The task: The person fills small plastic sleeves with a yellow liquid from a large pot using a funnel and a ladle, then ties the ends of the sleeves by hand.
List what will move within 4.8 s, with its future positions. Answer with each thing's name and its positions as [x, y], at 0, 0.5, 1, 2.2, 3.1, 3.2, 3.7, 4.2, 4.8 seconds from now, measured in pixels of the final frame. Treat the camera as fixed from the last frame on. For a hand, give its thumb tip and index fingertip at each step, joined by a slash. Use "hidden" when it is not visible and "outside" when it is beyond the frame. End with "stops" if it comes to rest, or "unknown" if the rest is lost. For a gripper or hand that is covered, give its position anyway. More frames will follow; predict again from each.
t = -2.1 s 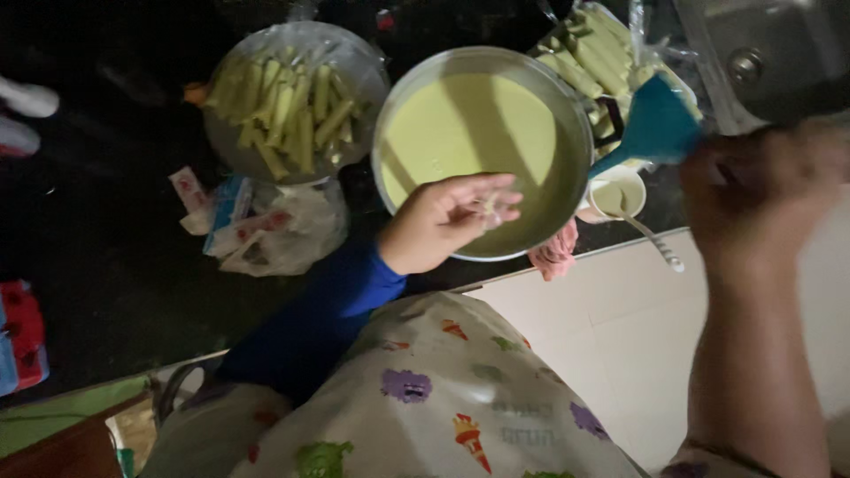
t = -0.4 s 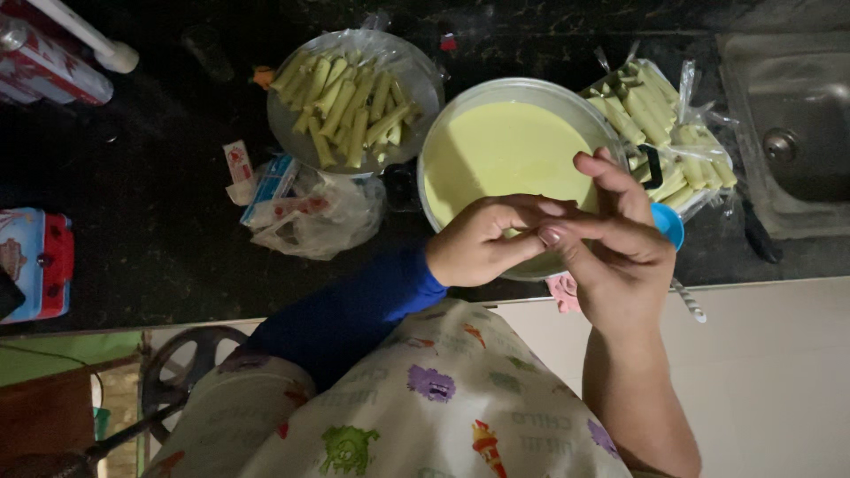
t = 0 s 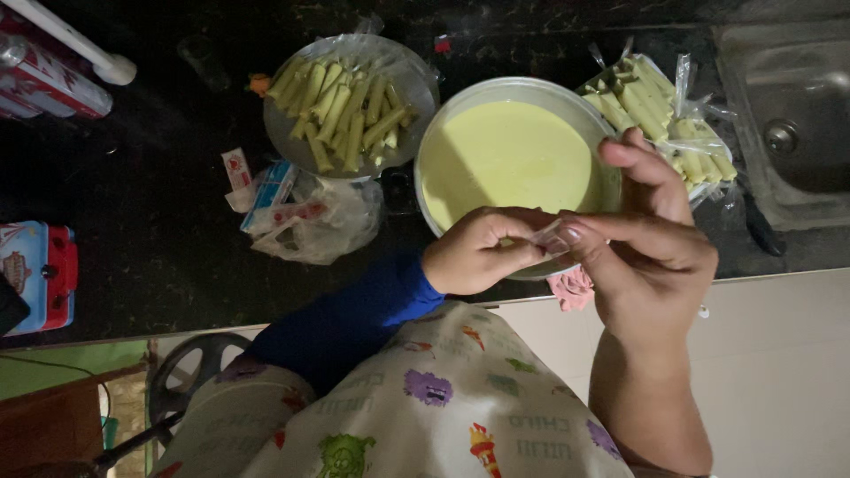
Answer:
narrow clear plastic sleeve: [550, 239] [552, 239] [555, 235] [545, 292] [560, 272] [559, 273] [554, 281] [549, 276] [548, 306]
left hand: [543, 250]/[562, 248] [534, 254]/[552, 249] [551, 230]/[566, 245] [548, 264]/[576, 277] [576, 255]/[589, 267] [577, 257]/[588, 273] [571, 262]/[581, 279] [559, 257]/[583, 269] [569, 280]/[576, 310]
right hand: [562, 235]/[576, 217] [572, 227]/[588, 208] [588, 206]/[598, 190] [619, 261]/[573, 243] [608, 237]/[611, 238] [614, 234]/[613, 237] [630, 224]/[628, 231] [657, 248]/[602, 190] [620, 283]/[574, 269]

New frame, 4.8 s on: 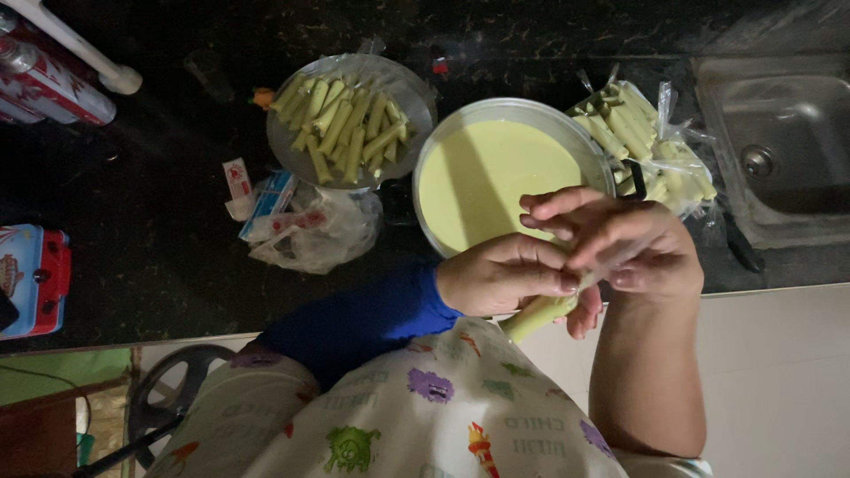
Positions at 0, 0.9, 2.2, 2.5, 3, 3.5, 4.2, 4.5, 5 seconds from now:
narrow clear plastic sleeve: [550, 307] [561, 268] [510, 247] [468, 282] [465, 273] [522, 246] [563, 331] [550, 277] [560, 232]
left hand: [570, 282]/[576, 311] [573, 248]/[585, 253] [507, 199]/[519, 215] [504, 260]/[515, 269] [500, 261]/[504, 270] [507, 260]/[501, 261] [582, 306]/[590, 307] [554, 252]/[563, 245] [553, 224]/[564, 218]
right hand: [618, 284]/[576, 269] [589, 229]/[590, 231] [510, 260]/[478, 279] [578, 229]/[602, 214] [551, 264]/[542, 248] [553, 242]/[552, 226] [619, 275]/[609, 286] [597, 257]/[586, 255] [550, 236]/[575, 237]

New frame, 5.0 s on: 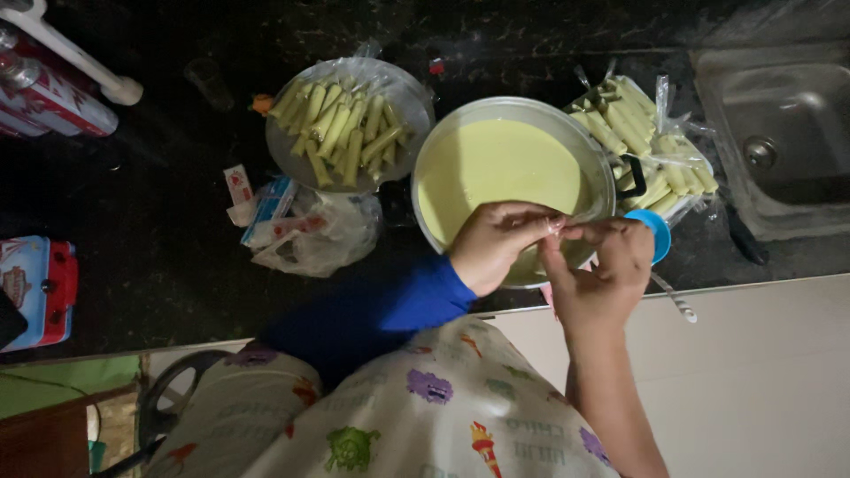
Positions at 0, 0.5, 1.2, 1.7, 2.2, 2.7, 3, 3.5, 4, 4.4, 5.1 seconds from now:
narrow clear plastic sleeve: [558, 232] [556, 248] [540, 266] [541, 243] [521, 273] [526, 278] [519, 270] [362, 96] [376, 104] stops
left hand: [551, 224]/[562, 219] [555, 232]/[568, 227] [540, 238]/[549, 232] [548, 257]/[551, 237] [529, 259]/[543, 271] [530, 286]/[546, 298] [517, 290]/[531, 272] [372, 123]/[362, 85] [351, 163]/[348, 156] [361, 211]/[361, 204] [316, 179]/[312, 168]
right hand: [548, 237]/[573, 237] [557, 252]/[566, 252] [572, 249]/[575, 244] [546, 251]/[549, 250] [568, 244]/[574, 244] [595, 234]/[598, 240] [633, 219]/[627, 193] [597, 289]/[597, 263] [600, 300]/[602, 279] [554, 285]/[552, 268] [512, 277]/[506, 258]

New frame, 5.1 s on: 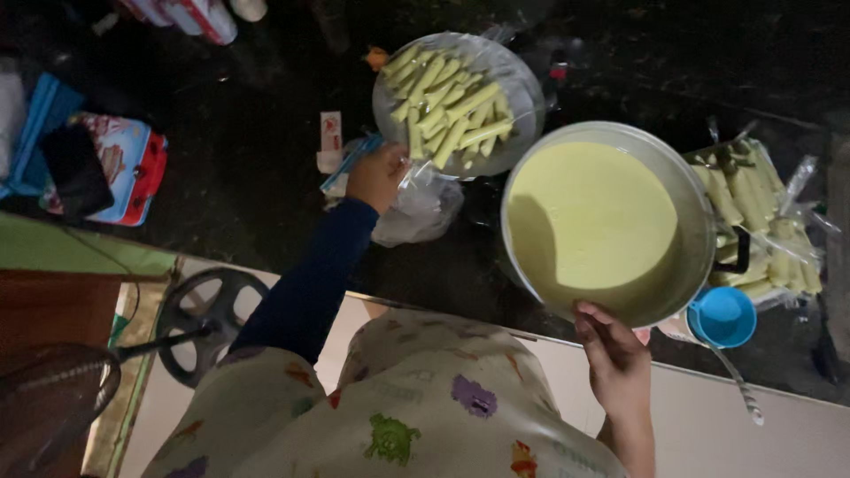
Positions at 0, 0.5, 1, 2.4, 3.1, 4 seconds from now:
blue plastic funnel: [722, 316] [722, 316] [722, 316] [770, 319] [726, 305] hidden
narrow clear plastic sleeve: [412, 173] [404, 169] [566, 253] [605, 327] [635, 317] [632, 310]
left hand: [409, 161]/[408, 149] [409, 163]/[399, 164] [568, 250]/[566, 245] [598, 316]/[602, 318] [635, 314]/[634, 315] [621, 304]/[630, 299]
right hand: [584, 324]/[582, 302] [540, 302]/[538, 279] [567, 266]/[574, 252] [737, 321]/[739, 325] [742, 310]/[751, 308] [704, 282]/[716, 288]

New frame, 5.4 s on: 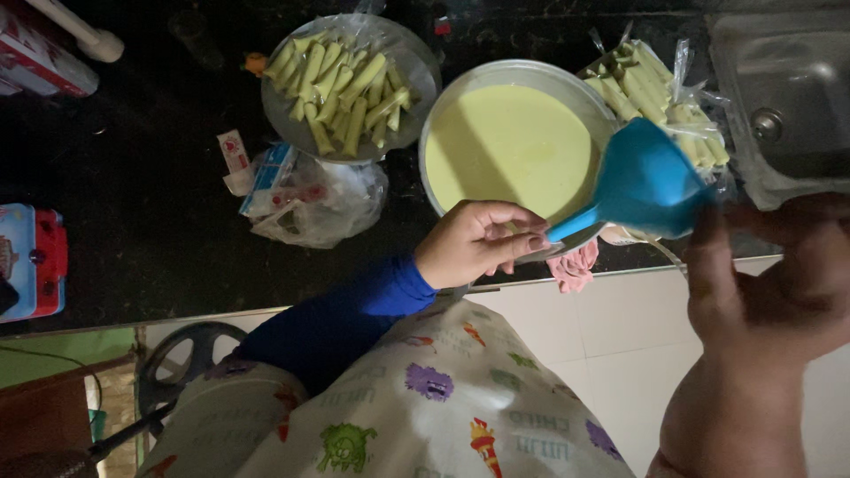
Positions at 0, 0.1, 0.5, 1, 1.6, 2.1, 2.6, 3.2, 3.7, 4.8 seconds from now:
blue plastic funnel: [640, 183] [634, 186] [652, 192] [643, 185] [660, 186] [635, 188] [616, 191] [523, 176] [494, 167] [469, 167]
white plastic ladle: [664, 251] [664, 251] [664, 251] [664, 251] [664, 251] [664, 251] [664, 251] [664, 251] [721, 233] [555, 184]
narrow clear plastic sleeve: [542, 247] [540, 245] [541, 241] [544, 250] [544, 249] [538, 256] [509, 266] [482, 267] [454, 241] [433, 231]
left hand: [534, 244]/[543, 232] [535, 241]/[544, 232] [533, 238]/[541, 238] [535, 251]/[538, 246] [535, 250]/[535, 249] [535, 257]/[537, 254] [533, 246]/[544, 235] [483, 225]/[496, 206] [460, 219]/[471, 197] [445, 207]/[454, 195]
right hand: [714, 244]/[726, 234] [702, 236]/[719, 230] [717, 234]/[741, 220] [714, 236]/[731, 227] [732, 233]/[751, 227] [708, 237]/[729, 221] [682, 237]/[701, 240] [682, 245]/[711, 243] [752, 282]/[762, 280] [584, 217]/[589, 208]

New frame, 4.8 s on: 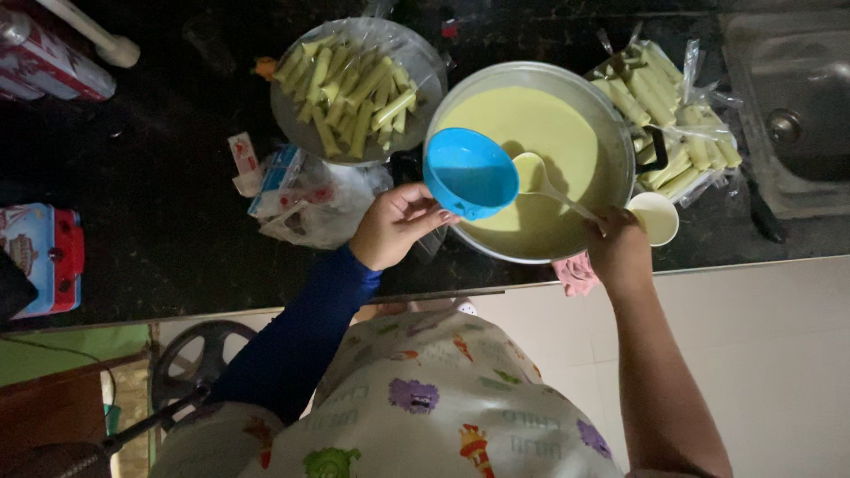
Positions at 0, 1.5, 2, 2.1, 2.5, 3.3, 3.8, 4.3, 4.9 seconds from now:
blue plastic funnel: [470, 174] [490, 148] [479, 140] [481, 134] [495, 129] [563, 154] [584, 160] [591, 175] [696, 214]
white plastic ladle: [555, 194] hidden [503, 160] [558, 138] [586, 213] [674, 274] stops
narrow clear plastic sleeve: [433, 239] [437, 186] [428, 184] [429, 183] [445, 219] [484, 230] [508, 236] [509, 247] [511, 238]
left hand: [445, 214]/[455, 203] [462, 188]/[465, 171] [455, 189]/[461, 161] [455, 187]/[461, 159] [465, 186]/[474, 162] [524, 208]/[528, 191] [533, 212]/[538, 192] [519, 236]/[540, 207] [502, 242]/[527, 208]
right hand: [588, 223]/[593, 214] [717, 208]/[734, 187] [721, 235]/[737, 226] [728, 228]/[739, 210] [625, 236]/[627, 228] [689, 280]/[699, 277] [606, 229]/[625, 227] [671, 199]/[688, 222] [725, 232]/[723, 241]

